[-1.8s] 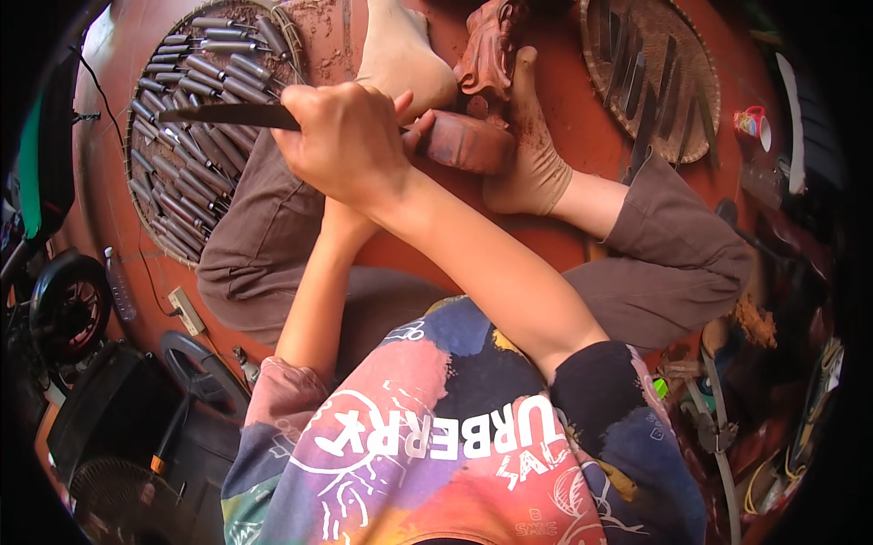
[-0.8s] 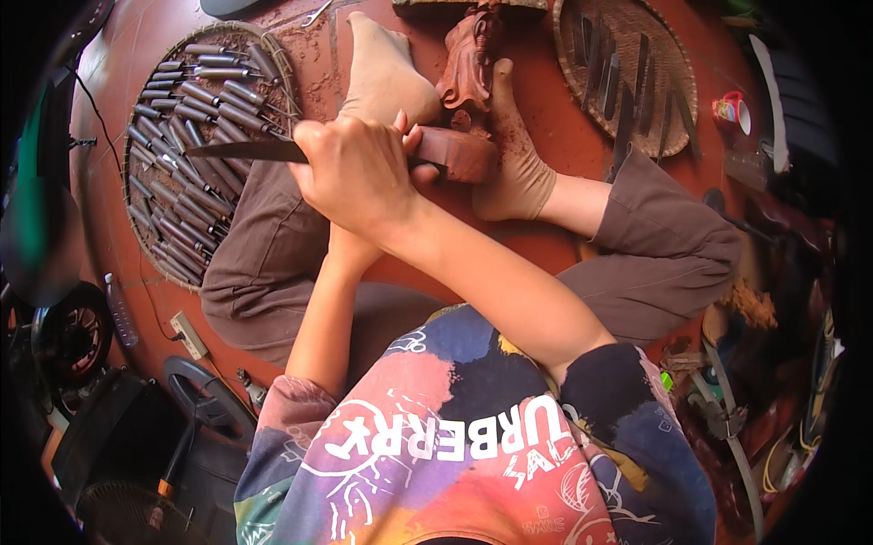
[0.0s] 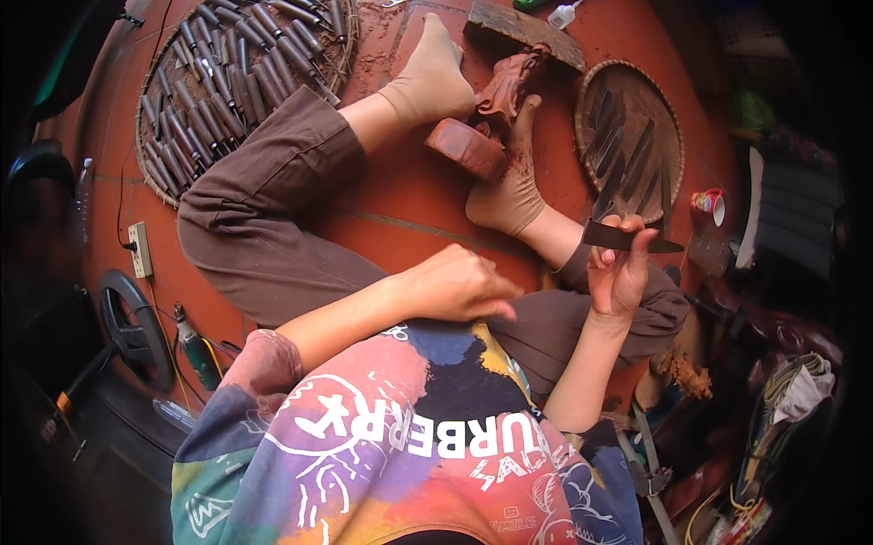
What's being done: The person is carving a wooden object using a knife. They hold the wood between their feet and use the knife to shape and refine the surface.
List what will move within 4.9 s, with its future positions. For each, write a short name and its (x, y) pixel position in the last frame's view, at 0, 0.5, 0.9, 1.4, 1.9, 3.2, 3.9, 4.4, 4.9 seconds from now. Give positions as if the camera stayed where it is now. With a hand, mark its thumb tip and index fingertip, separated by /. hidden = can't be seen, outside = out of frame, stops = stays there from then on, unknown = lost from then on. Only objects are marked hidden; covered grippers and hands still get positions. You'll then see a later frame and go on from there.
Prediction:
long flat steel carving blade: (628, 240) (519, 59) (457, 13) (421, 4) (428, 23) (452, 6) (426, 11) (431, 11) (493, 14)
left hand: (510, 310)/(514, 293) (488, 184)/(481, 162) (477, 140)/(469, 122) (463, 119)/(461, 110) (466, 129)/(454, 128) (476, 115)/(462, 116) (469, 115)/(463, 108) (467, 121)/(464, 120) (462, 100)/(470, 89)
right hand: (659, 225)/(624, 227) (496, 62)/(472, 96) (455, 27)/(445, 58) (417, 13)/(418, 40) (423, 29)/(422, 54) (453, 10)/(448, 39) (420, 16)/(421, 47) (420, 15)/(423, 41) (464, 0)/(460, 47)

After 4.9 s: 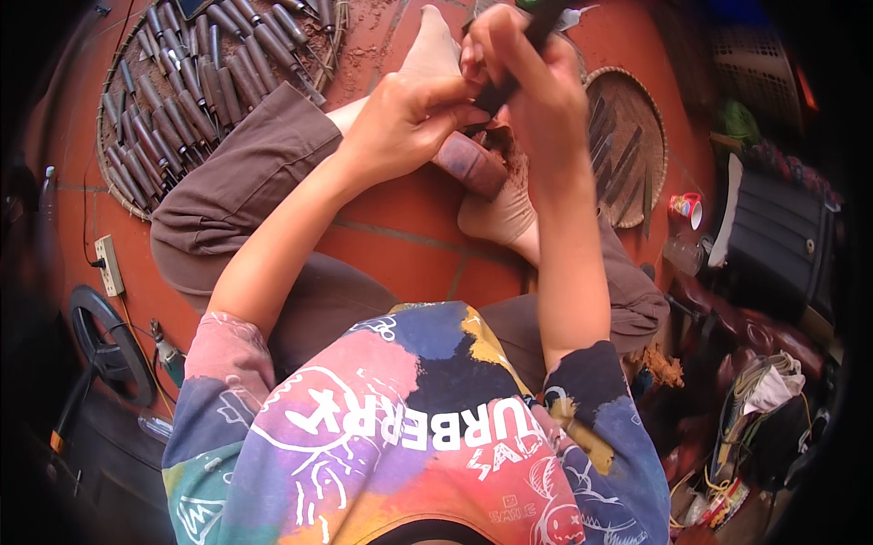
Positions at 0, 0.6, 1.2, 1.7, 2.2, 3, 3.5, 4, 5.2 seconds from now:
long flat steel carving blade: (535, 34) (602, 273) (533, 247) (555, 257) (539, 256) (582, 225) (599, 211) (589, 205) (584, 219)
left hand: (471, 114)/(480, 101) (490, 250)/(482, 222) (459, 186)/(467, 182) (484, 193)/(484, 186) (466, 193)/(482, 192) (479, 190)/(488, 183) (499, 182)/(507, 176) (490, 188)/(505, 184) (486, 196)/(497, 187)
right hand: (507, 14)/(487, 62) (559, 239)/(568, 228) (487, 194)/(478, 197) (509, 204)/(498, 200) (480, 198)/(478, 203) (503, 193)/(504, 194) (517, 179)/(514, 186) (498, 186)/(502, 185) (498, 195)/(501, 189)

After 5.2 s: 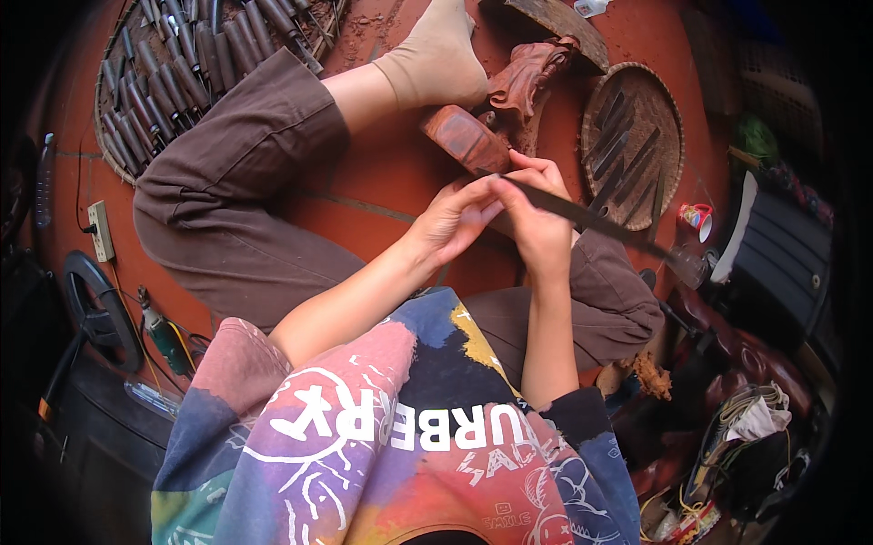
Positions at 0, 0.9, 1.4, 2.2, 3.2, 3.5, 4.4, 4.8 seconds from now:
long flat steel carving blade: (589, 218) (621, 178) (603, 168) (611, 161) (613, 114) (608, 103) (595, 102) (607, 98)
left hand: (485, 182)/(499, 173) (508, 158)/(520, 155) (487, 161)/(505, 153) (491, 260)/(474, 169) (500, 221)/(504, 141) (498, 219)/(501, 138) (490, 227)/(496, 138) (497, 225)/(506, 139)
right hand: (499, 182)/(503, 176) (516, 156)/(518, 155) (497, 152)/(504, 151) (501, 138)/(500, 144) (511, 127)/(511, 139) (509, 122)/(508, 135) (504, 123)/(507, 130) (513, 119)/(517, 129)

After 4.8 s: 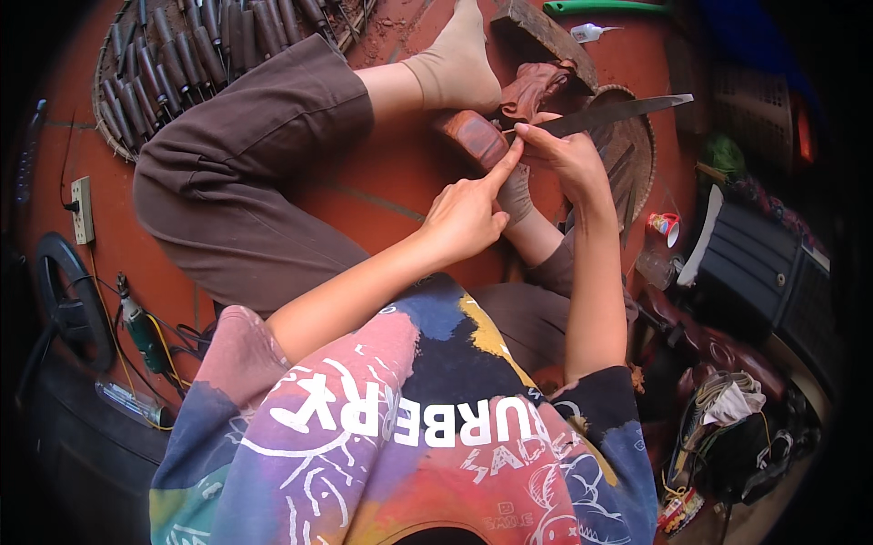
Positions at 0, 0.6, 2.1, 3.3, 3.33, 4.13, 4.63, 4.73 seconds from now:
long flat steel carving blade: (600, 116) (602, 135) (599, 179) (591, 184) (593, 188) (551, 220) (574, 203) (575, 207)
left hand: (497, 220)/(510, 145) (495, 226)/(511, 150) (510, 224)/(512, 172) (502, 164)/(500, 162) (503, 166)/(501, 163) (485, 176)/(496, 173) (493, 173)/(496, 169) (496, 175)/(498, 170)
right hand: (519, 127)/(520, 137) (518, 135)/(517, 146) (522, 155)/(514, 163) (521, 155)/(509, 160) (523, 157)/(511, 161) (488, 173)/(494, 168) (513, 172)/(507, 166) (517, 173)/(507, 168)

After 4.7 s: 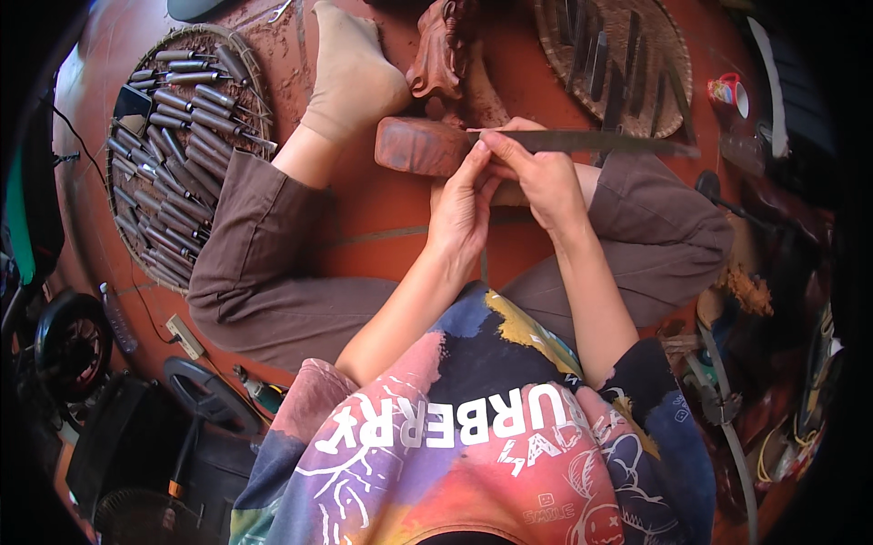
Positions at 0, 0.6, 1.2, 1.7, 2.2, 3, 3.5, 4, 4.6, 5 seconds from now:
long flat steel carving blade: (581, 140) (570, 165) (558, 178) (575, 140) (593, 162) (637, 246) (612, 221) (603, 195) (561, 192) (537, 166)
carved wooden statue: (434, 84) (434, 84) (434, 84) (434, 84) (434, 84) (454, 78) (423, 83) stops
left hand: (472, 153)/(477, 143) (463, 165)/(468, 152) (458, 166)/(466, 156) (470, 153)/(475, 145) (487, 173)/(493, 173) (453, 173)/(459, 126) (440, 182)/(434, 133) (436, 214)/(412, 193) (434, 184)/(459, 167) (446, 173)/(463, 160)
right hand: (485, 142)/(476, 141) (476, 160)/(470, 159) (471, 164)/(469, 162) (481, 147)/(476, 148) (514, 138)/(512, 151) (570, 224)/(561, 226) (541, 209)/(533, 216) (513, 178)/(510, 194) (446, 178)/(454, 173) (453, 172)/(458, 167)

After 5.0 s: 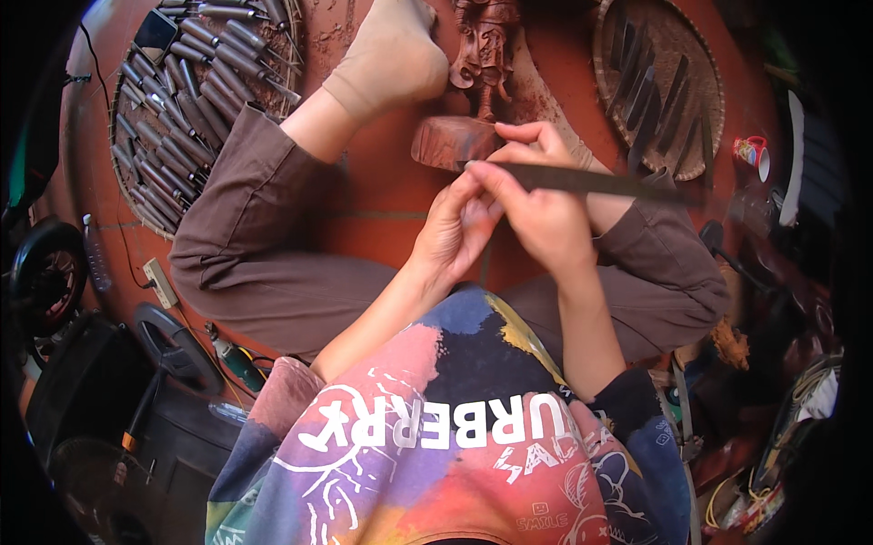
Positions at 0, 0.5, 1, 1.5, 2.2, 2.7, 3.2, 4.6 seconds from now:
long flat steel carving blade: (576, 181) (633, 138) (636, 156) (629, 122) (635, 97) (612, 181) (619, 135) (617, 162)
left hand: (480, 165)/(499, 156) (507, 150)/(520, 143) (517, 194)/(513, 163) (520, 231)/(494, 142) (521, 220)/(508, 135) (472, 166)/(498, 153) (492, 150)/(508, 145) (495, 157)/(504, 154)
right hand: (492, 166)/(496, 162) (511, 138)/(512, 138) (522, 134)/(520, 141) (509, 128)/(504, 133) (516, 119)/(513, 125) (486, 155)/(498, 154) (501, 131)/(509, 135) (511, 156)/(507, 152)

